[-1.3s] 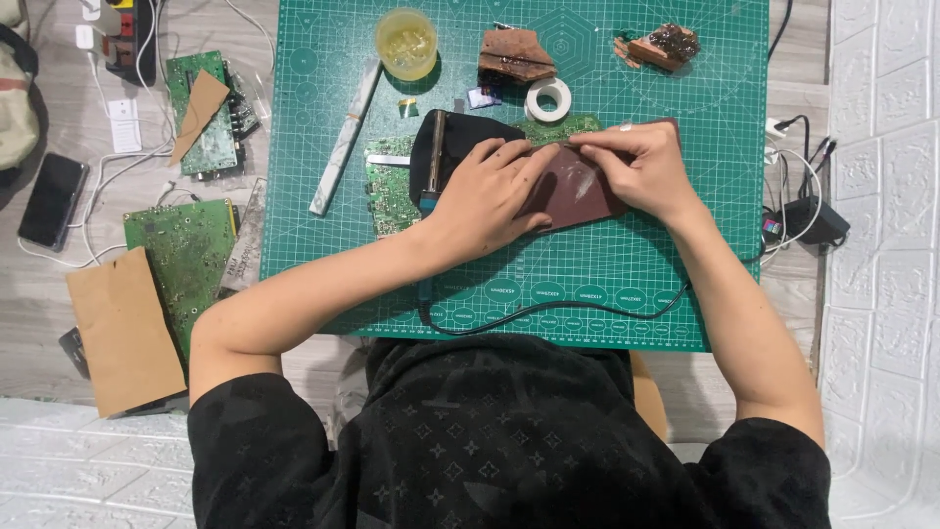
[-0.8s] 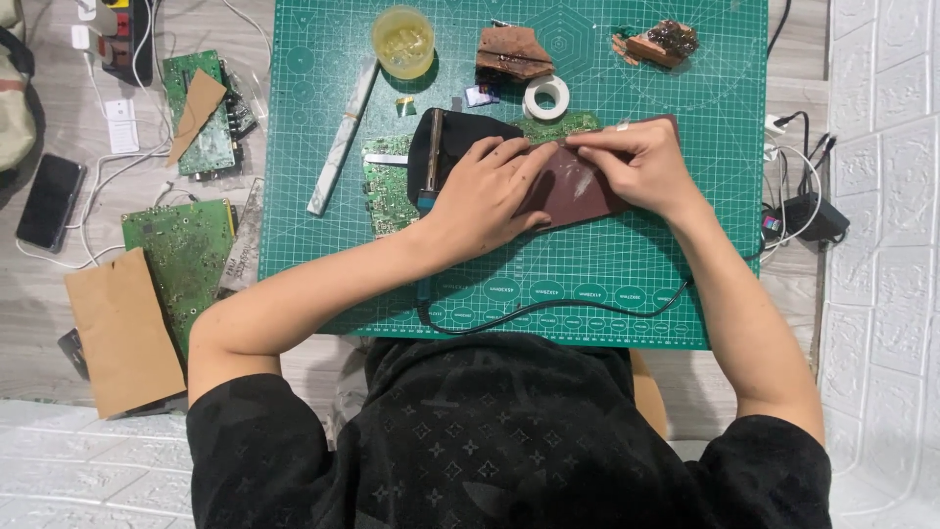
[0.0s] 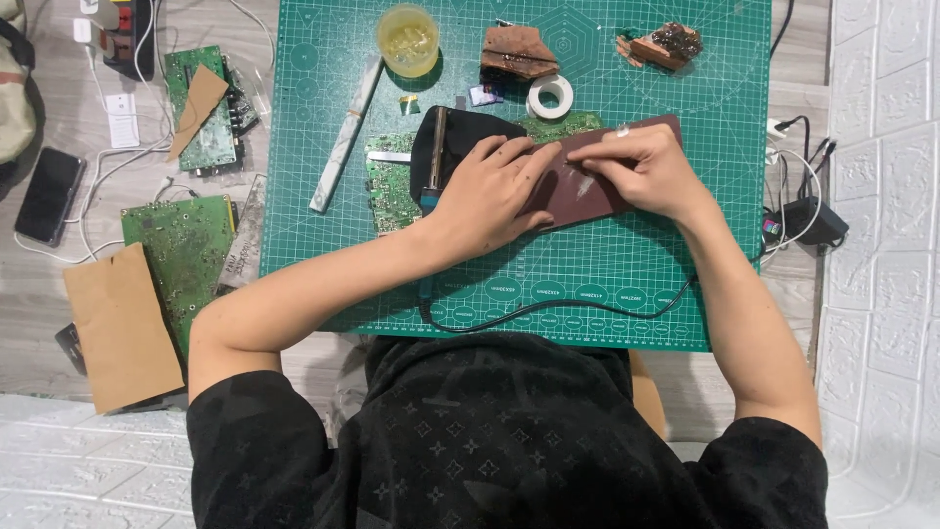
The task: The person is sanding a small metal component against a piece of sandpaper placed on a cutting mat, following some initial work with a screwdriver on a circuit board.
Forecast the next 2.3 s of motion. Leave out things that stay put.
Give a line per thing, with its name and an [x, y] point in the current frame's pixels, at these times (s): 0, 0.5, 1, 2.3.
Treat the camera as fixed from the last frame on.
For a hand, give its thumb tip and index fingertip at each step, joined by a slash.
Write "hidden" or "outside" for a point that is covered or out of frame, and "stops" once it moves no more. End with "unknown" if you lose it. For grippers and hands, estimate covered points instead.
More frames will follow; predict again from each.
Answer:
small thin metal component: [571, 162] [572, 161] [567, 159] [562, 179]
left hand: [547, 217]/[557, 141] [547, 217]/[557, 141] [546, 217]/[554, 143] [551, 179]/[552, 175]
right hand: [585, 156]/[573, 156] [586, 156]/[573, 154] [582, 157]/[571, 155] [579, 181]/[567, 173]

